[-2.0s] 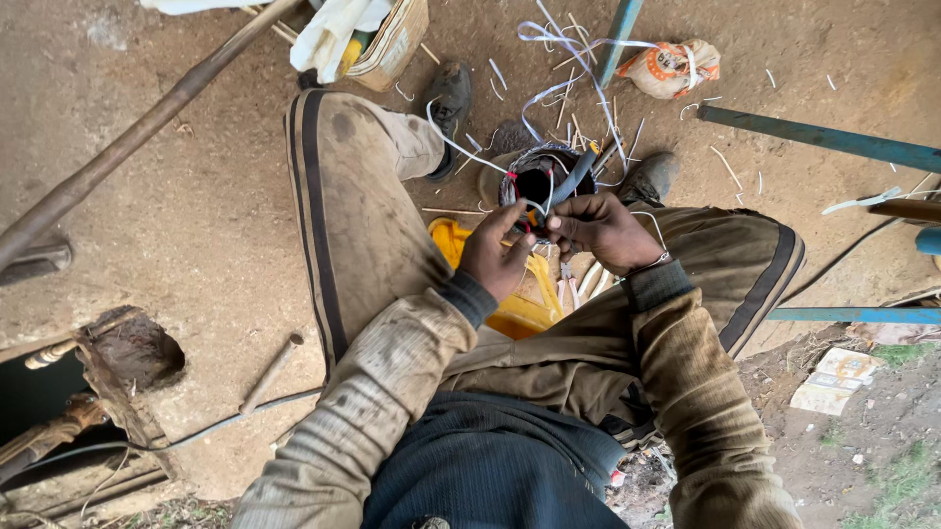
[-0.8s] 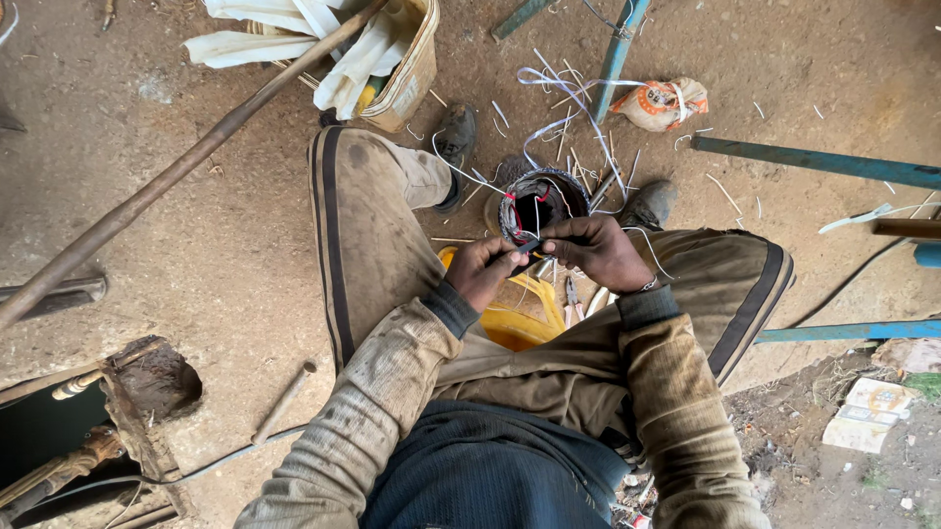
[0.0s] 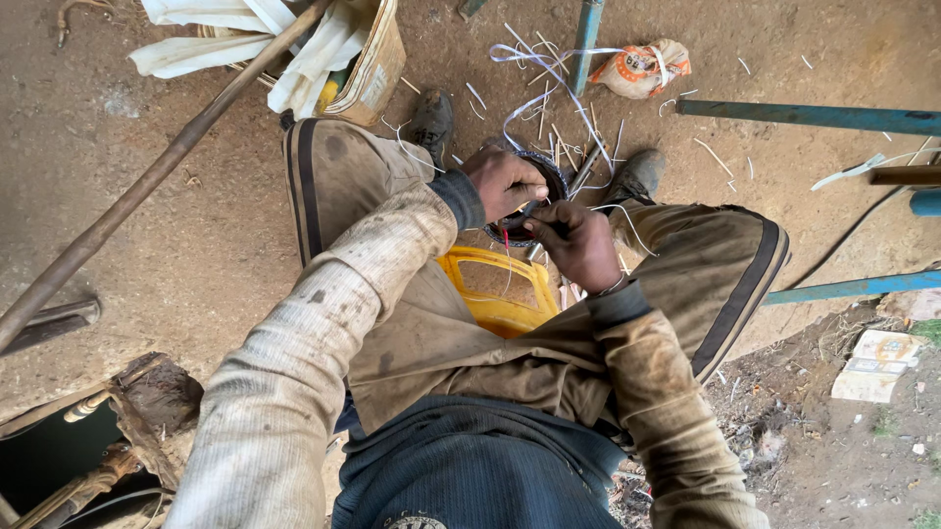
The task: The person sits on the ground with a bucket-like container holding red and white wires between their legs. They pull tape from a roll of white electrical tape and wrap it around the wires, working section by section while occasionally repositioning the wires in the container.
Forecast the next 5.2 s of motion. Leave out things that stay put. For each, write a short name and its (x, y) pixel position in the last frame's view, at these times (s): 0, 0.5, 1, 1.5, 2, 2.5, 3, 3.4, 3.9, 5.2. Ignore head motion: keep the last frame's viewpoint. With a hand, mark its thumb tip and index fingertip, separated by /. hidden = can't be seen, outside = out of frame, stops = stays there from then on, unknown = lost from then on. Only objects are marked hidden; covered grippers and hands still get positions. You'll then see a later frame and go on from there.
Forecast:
black tape strip with orange backing: (523, 215) (519, 205) (547, 211) (517, 215) (521, 236) (523, 226) (509, 227) (517, 197) (528, 203) (523, 228)
joined white wires with red sleeves: (535, 216) (532, 205) (518, 225) (524, 212) (520, 211) (525, 212) (517, 214) (524, 205) (522, 204) (522, 213)
left hand: (544, 195)/(538, 191) (545, 190)/(543, 189) (603, 125)/(615, 160) (510, 212)/(539, 187) (523, 253)/(520, 240) (520, 232)/(520, 220) (502, 234)/(507, 238) (515, 185)/(523, 177) (532, 187)/(536, 194) (528, 231)/(531, 223)
right hand: (530, 229)/(538, 225) (530, 225)/(527, 206) (517, 231)/(522, 225) (524, 224)/(522, 221) (526, 219)/(524, 224) (536, 217)/(530, 218) (533, 219)/(522, 207) (536, 214)/(535, 195) (535, 215)/(526, 194) (532, 218)/(526, 216)

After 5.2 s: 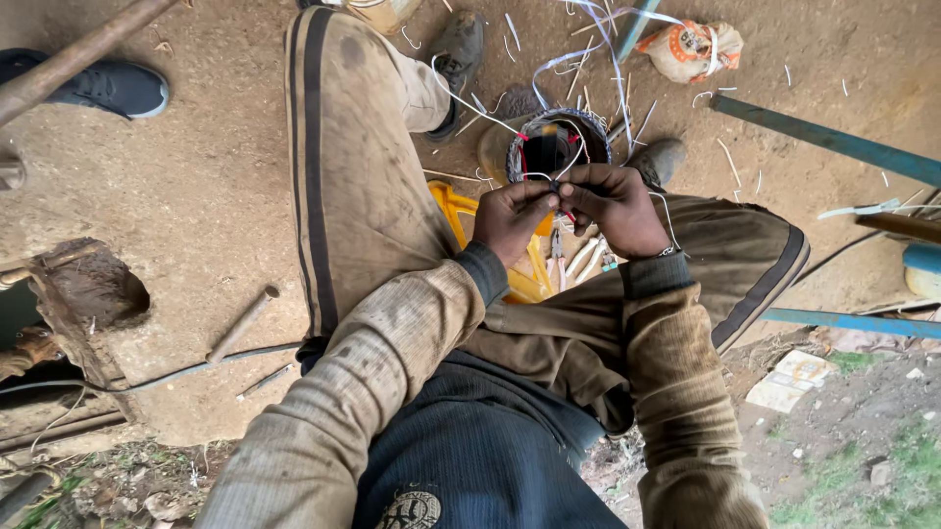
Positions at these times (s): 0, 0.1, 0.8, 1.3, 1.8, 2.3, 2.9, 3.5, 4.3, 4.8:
black tape strip with orange backing: (550, 197) (551, 196) (554, 165) (555, 160) (553, 148) (557, 171) (562, 199) (564, 192) (575, 190) (554, 153)
joined white wires with red sleeves: (553, 181) (553, 182) (558, 176) (560, 168) (558, 185) (571, 192) (565, 190) (567, 177) (579, 184) (563, 187)
left hand: (552, 201)/(557, 193) (548, 211)/(552, 205) (556, 153)/(557, 147) (562, 145)/(564, 153) (559, 111)/(537, 133) (566, 184)/(571, 173) (543, 184)/(560, 174) (566, 212)/(564, 172) (574, 189)/(575, 185) (562, 143)/(565, 133)
right hand: (566, 189)/(558, 186) (567, 194)/(558, 184) (570, 189)/(569, 185) (566, 184)/(562, 152) (565, 197)/(566, 188) (568, 207)/(568, 199) (572, 204)/(564, 194) (580, 192)/(570, 183) (573, 200)/(578, 198) (570, 204)/(570, 198)

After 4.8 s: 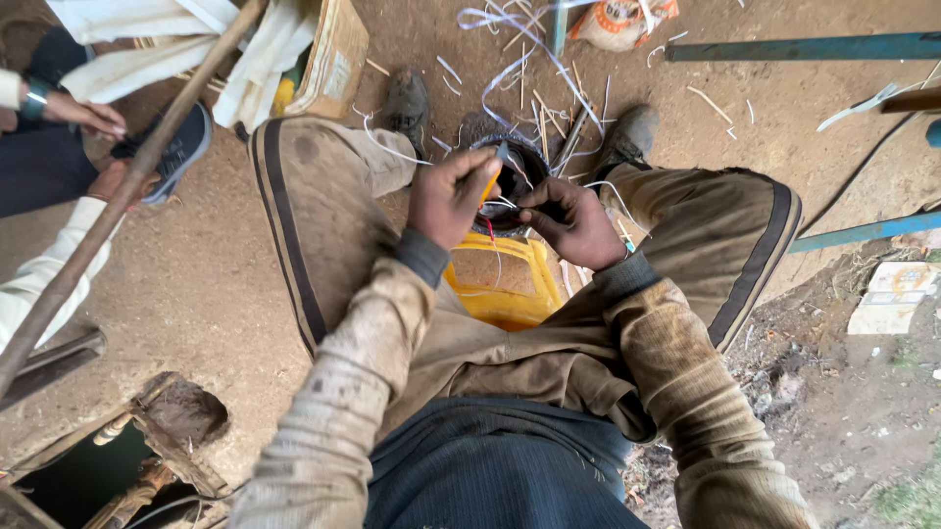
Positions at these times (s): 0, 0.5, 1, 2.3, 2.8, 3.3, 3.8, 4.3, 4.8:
black tape strip with orange backing: (491, 179) (498, 232) (501, 234) (506, 174) (500, 183) (507, 203) (510, 222) (494, 217) (508, 183)
joined white wires with red sleeves: (513, 206) (507, 205) (508, 207) (510, 183) (509, 200) (512, 201) (513, 199) (510, 200) (503, 200)
left hand: (493, 170)/(495, 157) (500, 219)/(506, 214) (502, 218)/(511, 214) (512, 157)/(500, 170) (500, 215)/(502, 200) (510, 227)/(502, 205) (516, 238)/(512, 233) (491, 205)/(498, 206) (501, 171)/(506, 170)
right hand: (524, 218)/(524, 212) (518, 212)/(511, 210) (519, 210)/(512, 208) (512, 217)/(504, 193) (521, 210)/(521, 199) (528, 210)/(520, 205) (523, 207)/(517, 202) (527, 208)/(524, 201) (517, 209)/(516, 191)

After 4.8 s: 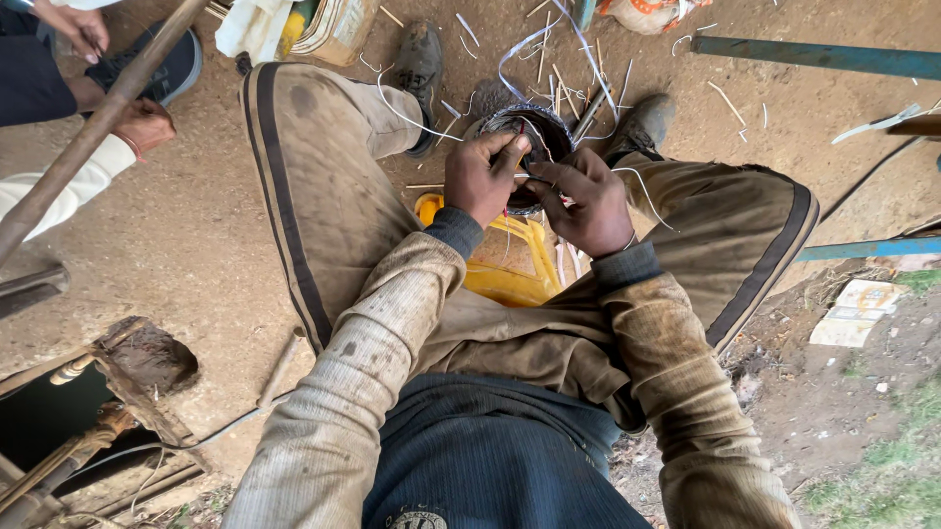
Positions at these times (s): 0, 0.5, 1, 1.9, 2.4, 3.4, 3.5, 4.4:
black tape strip with orange backing: (526, 159) (546, 152) (518, 125) (520, 196) (526, 162) (494, 150) (492, 146) (520, 206)
joined white wires with red sleeves: (523, 176) (522, 183) (528, 171) (526, 180) (527, 178) (519, 194) (521, 196) (524, 185)
left hand: (522, 144)/(526, 145) (459, 76)/(489, 71) (537, 215)/(517, 166) (518, 214)/(521, 214) (527, 154)/(526, 153) (501, 214)/(508, 200) (507, 225)/(501, 190) (523, 227)/(516, 229)
right hand: (536, 187)/(539, 168) (535, 191)/(537, 180) (548, 186)/(538, 181) (541, 191)/(532, 182) (542, 191)/(537, 183) (540, 203)/(532, 199) (540, 205)/(531, 201) (538, 192)/(531, 186)

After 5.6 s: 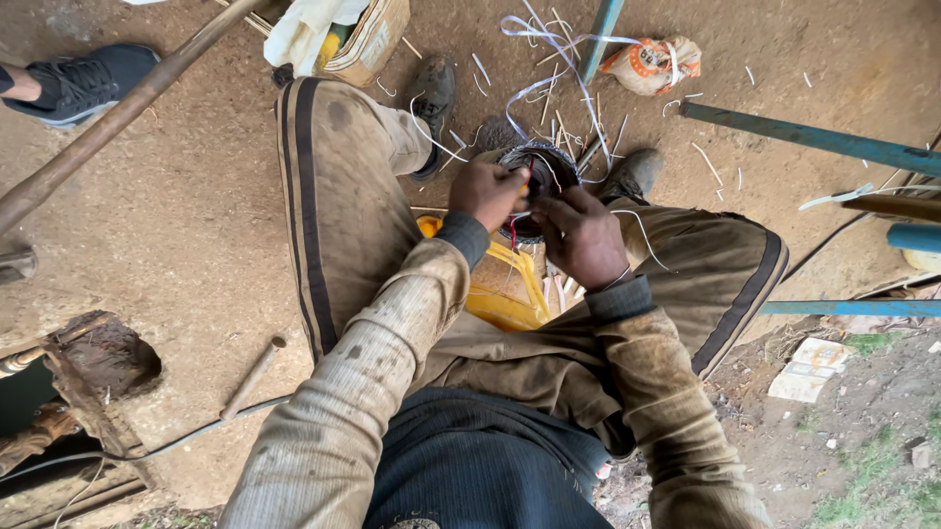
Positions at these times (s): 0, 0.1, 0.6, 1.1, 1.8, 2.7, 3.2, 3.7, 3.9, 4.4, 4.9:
black tape strip with orange backing: (525, 194) (516, 207) (533, 179) (531, 232) (525, 205) (554, 164) (531, 221) (544, 171) (533, 180) (504, 230) (500, 216)
joined white wires with red sleeves: (529, 212) (535, 208) (531, 225) (533, 218) (535, 208) (534, 209) (527, 207) (527, 203) (525, 205) (510, 209) (506, 197)
left hand: (533, 171)/(528, 189) (536, 162)/(537, 196) (526, 249)/(527, 230) (528, 246)/(521, 246) (536, 181)/(542, 184) (518, 199)/(524, 199) (534, 217)/(532, 207) (531, 230)/(515, 209) (521, 231)/(509, 207) (532, 230)/(518, 215) (535, 219)/(539, 212)
right hand: (541, 218)/(538, 204) (543, 219)/(541, 206) (543, 228)/(540, 229) (547, 226)/(538, 220) (548, 212)/(547, 206) (546, 221)/(544, 219) (532, 199)/(528, 217) (532, 207)/(530, 218) (525, 208)/(522, 217) (514, 215)/(509, 222) (513, 214)/(513, 220)

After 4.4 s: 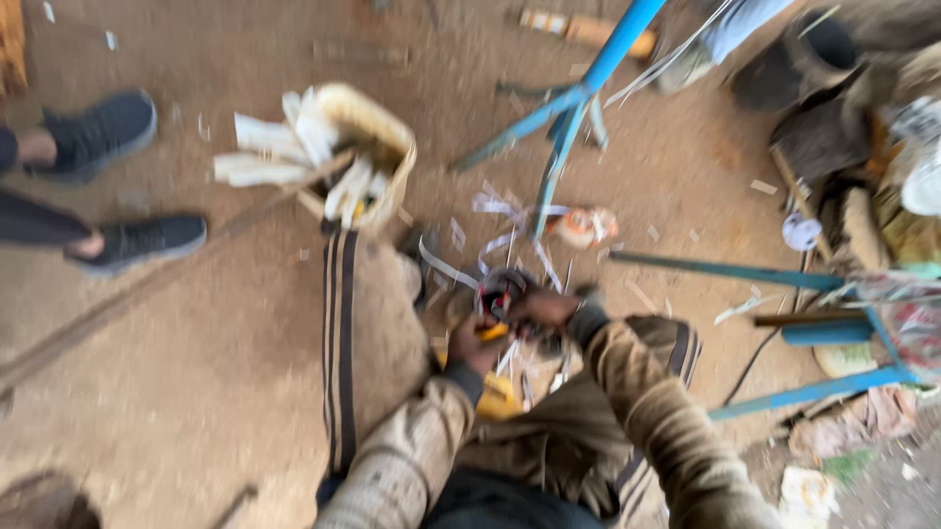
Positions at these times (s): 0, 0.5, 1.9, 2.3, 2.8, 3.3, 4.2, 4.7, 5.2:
black tape strip with orange backing: (494, 329) (491, 317) (456, 314) (528, 337) hidden hidden hidden hidden hidden
joined white wires with red sleeves: (497, 314) (495, 305) hidden (522, 307) stops
roll of white electrical tape: hidden hidden hidden hidden hidden hidden (901, 347) (645, 411) (531, 459)
left hand: (517, 327)/(504, 317) (518, 316)/(520, 312) (462, 323)/(471, 314) (504, 311)/(506, 303) (490, 280)/(491, 275) (475, 297)/(476, 292) (537, 341)/(543, 331) (646, 442)/(667, 394) (509, 474)/(505, 463)
right hand: (501, 316)/(497, 324) (500, 315)/(500, 322) (498, 294)/(487, 286) (567, 374)/(552, 377) outside outside outside/(896, 338) (647, 463)/(633, 428) (511, 505)/(518, 478)

